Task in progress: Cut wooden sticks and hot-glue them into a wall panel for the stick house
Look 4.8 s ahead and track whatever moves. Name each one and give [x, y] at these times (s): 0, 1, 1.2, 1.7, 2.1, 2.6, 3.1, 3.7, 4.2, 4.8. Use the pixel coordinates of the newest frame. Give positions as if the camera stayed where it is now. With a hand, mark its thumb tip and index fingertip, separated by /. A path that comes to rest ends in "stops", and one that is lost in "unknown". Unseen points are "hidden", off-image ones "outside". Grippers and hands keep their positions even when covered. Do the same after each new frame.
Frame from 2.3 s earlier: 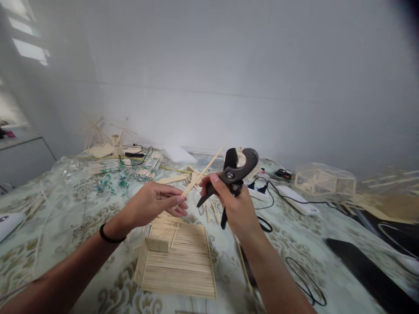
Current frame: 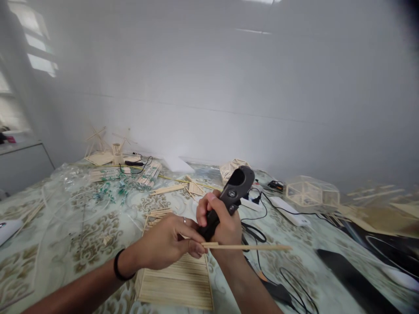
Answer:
black hand cutter: [232, 194] [217, 197] [215, 198] [201, 216] [199, 206] [195, 200] [183, 211] [220, 186] [204, 185] [204, 186]
thin wooden stick: [244, 247] [182, 184] [185, 188] [212, 203] [202, 197] [190, 193] [178, 210] [194, 193] [191, 200] [187, 202]
left hand: [210, 249]/[210, 261] [183, 198]/[183, 209] [185, 205]/[186, 215] [192, 231]/[189, 245] [188, 216]/[186, 227] [173, 214]/[174, 209] [178, 226]/[190, 195] [178, 223]/[189, 203] [179, 213]/[180, 190] [189, 211]/[186, 218]
right hand: [206, 191]/[211, 207] [216, 201]/[208, 191] [219, 204]/[207, 191] [208, 209]/[197, 194] [206, 208]/[202, 206] [196, 206]/[199, 204] [189, 218]/[185, 213] [195, 192]/[192, 195] [186, 198]/[191, 202] [184, 198]/[188, 202]

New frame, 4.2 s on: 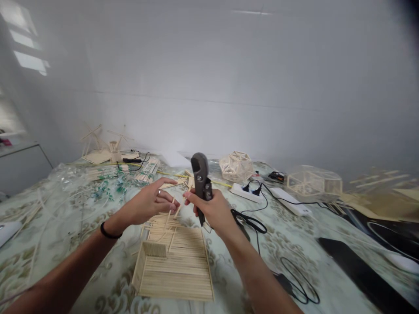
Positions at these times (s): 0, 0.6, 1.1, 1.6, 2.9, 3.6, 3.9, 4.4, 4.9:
black hand cutter: [201, 179] [200, 179] [200, 180] [204, 180] [196, 203] [218, 178] [221, 176] [223, 174] [218, 175]
thin wooden stick: [188, 194] [184, 197] [183, 197] [184, 196] [182, 210] hidden hidden hidden hidden
left hand: [176, 208]/[178, 185] [186, 206]/[183, 213] [187, 205]/[186, 215] [187, 199]/[186, 204] [183, 219]/[180, 229] [160, 196]/[159, 191] [155, 194]/[154, 188] [154, 196]/[153, 189] [152, 196]/[152, 190]
right hand: [183, 192]/[188, 197] [181, 192]/[186, 197] [180, 193]/[185, 198] [183, 191]/[185, 197] [201, 200]/[197, 200] [209, 182]/[217, 194] [210, 180]/[217, 195] [209, 179]/[219, 194] [204, 182]/[213, 196]

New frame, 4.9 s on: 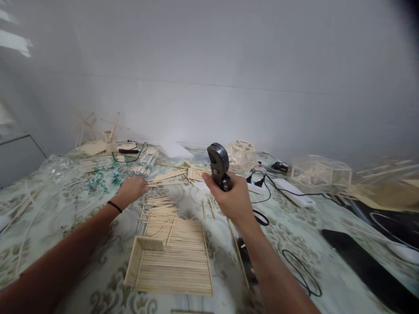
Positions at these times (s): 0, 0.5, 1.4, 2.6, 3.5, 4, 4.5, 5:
black hand cutter: [220, 167] [183, 186] [216, 169] [212, 183] [194, 186] [184, 194] [177, 200] [209, 169]
thin wooden stick: [164, 180] [173, 187] [189, 183] [193, 177] [193, 180] [179, 190] [170, 191] [181, 184]
left hand: [149, 189]/[149, 182] [163, 189]/[160, 189] [183, 201]/[182, 203] [182, 203]/[181, 212] [179, 203]/[175, 212] [167, 194]/[174, 182] [168, 211]/[182, 185] [181, 226]/[193, 221]
right hand: [203, 174]/[213, 189] [188, 193]/[182, 184] [186, 176]/[190, 181] [212, 184]/[202, 173] [202, 191]/[198, 190] [191, 199]/[190, 199] [185, 205]/[186, 206] [176, 184]/[178, 187]

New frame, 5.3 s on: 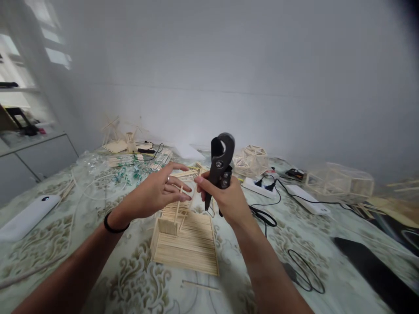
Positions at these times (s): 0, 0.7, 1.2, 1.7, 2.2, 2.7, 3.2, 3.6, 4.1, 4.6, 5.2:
black hand cutter: [220, 166] [225, 168] [221, 171] [219, 172] [215, 191] [213, 197] [224, 170] [233, 165] [226, 165] [203, 173] [229, 164]
thin wooden stick: [198, 181] [200, 187] [198, 188] [200, 185] [200, 202] [202, 204] hidden hidden hidden hidden hidden
thin wooden stick: hidden hidden hidden hidden hidden hidden hidden hidden [180, 173] [190, 171] [216, 164]
left hand: [190, 196]/[192, 174] [202, 201]/[197, 197] [203, 198]/[200, 204] [206, 194]/[196, 199] [207, 208]/[199, 214] [206, 215]/[197, 219] [183, 191]/[180, 192] [169, 183]/[169, 177] [168, 184]/[168, 178] [182, 168]/[179, 172] [206, 189]/[203, 197]
right hand: [193, 176]/[197, 183] [196, 181]/[202, 189] [194, 183]/[201, 188] [197, 181]/[200, 188] [222, 190]/[212, 178] [218, 189]/[208, 180] [223, 177]/[228, 185] [226, 169]/[230, 180] [217, 169]/[220, 180] [201, 180]/[200, 180] [203, 170]/[208, 175]

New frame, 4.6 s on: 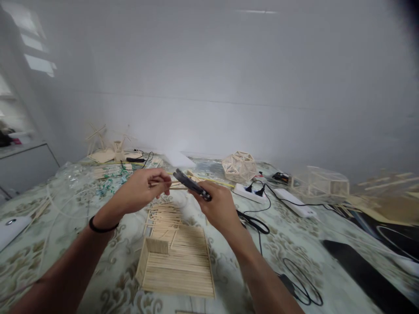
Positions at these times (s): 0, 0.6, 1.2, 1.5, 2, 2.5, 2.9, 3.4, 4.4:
black hand cutter: [192, 185] [218, 176] [220, 175] [230, 171] [201, 204] [203, 188] [196, 192] [183, 204] [228, 172]
thin wooden stick: [179, 183] [205, 176] [199, 181] [196, 175] [209, 192] [198, 185] [193, 185] [184, 191] [205, 183]
left hand: [170, 180]/[167, 184] [196, 204]/[193, 212] [201, 205]/[196, 213] [194, 202]/[192, 211] [192, 221]/[187, 231] [175, 208]/[174, 207] [175, 197]/[180, 188] [177, 218]/[193, 192] [183, 213]/[188, 189]
right hand: [191, 192]/[190, 192] [192, 183]/[198, 187] [192, 183]/[197, 187] [209, 179]/[207, 185] [205, 199]/[195, 189] [206, 193]/[204, 193] [199, 198]/[201, 198] [188, 208]/[181, 201] [200, 179]/[203, 187]

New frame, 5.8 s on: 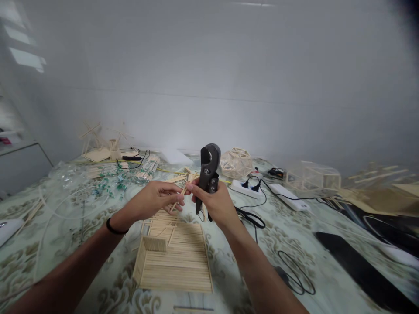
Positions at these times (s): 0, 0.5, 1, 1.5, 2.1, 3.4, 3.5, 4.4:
black hand cutter: [208, 174] [203, 175] [206, 175] [210, 174] [208, 173] [200, 181] [210, 173] [251, 240]
thin wooden stick: [185, 190] [183, 192] [184, 192] [183, 193] [184, 194] [179, 197] [173, 200] hidden
left hand: [186, 197]/[185, 201] [186, 196]/[186, 202] [189, 194]/[186, 202] [190, 195]/[186, 205] [191, 196]/[189, 207] [182, 203]/[174, 216] [177, 205]/[173, 208] [163, 228]/[167, 213]
right hand: [184, 183]/[189, 188] [180, 186]/[186, 189] [179, 185]/[185, 189] [183, 183]/[189, 187] [183, 182]/[189, 190] [202, 187]/[207, 196] [208, 181]/[214, 193] [236, 238]/[242, 255]

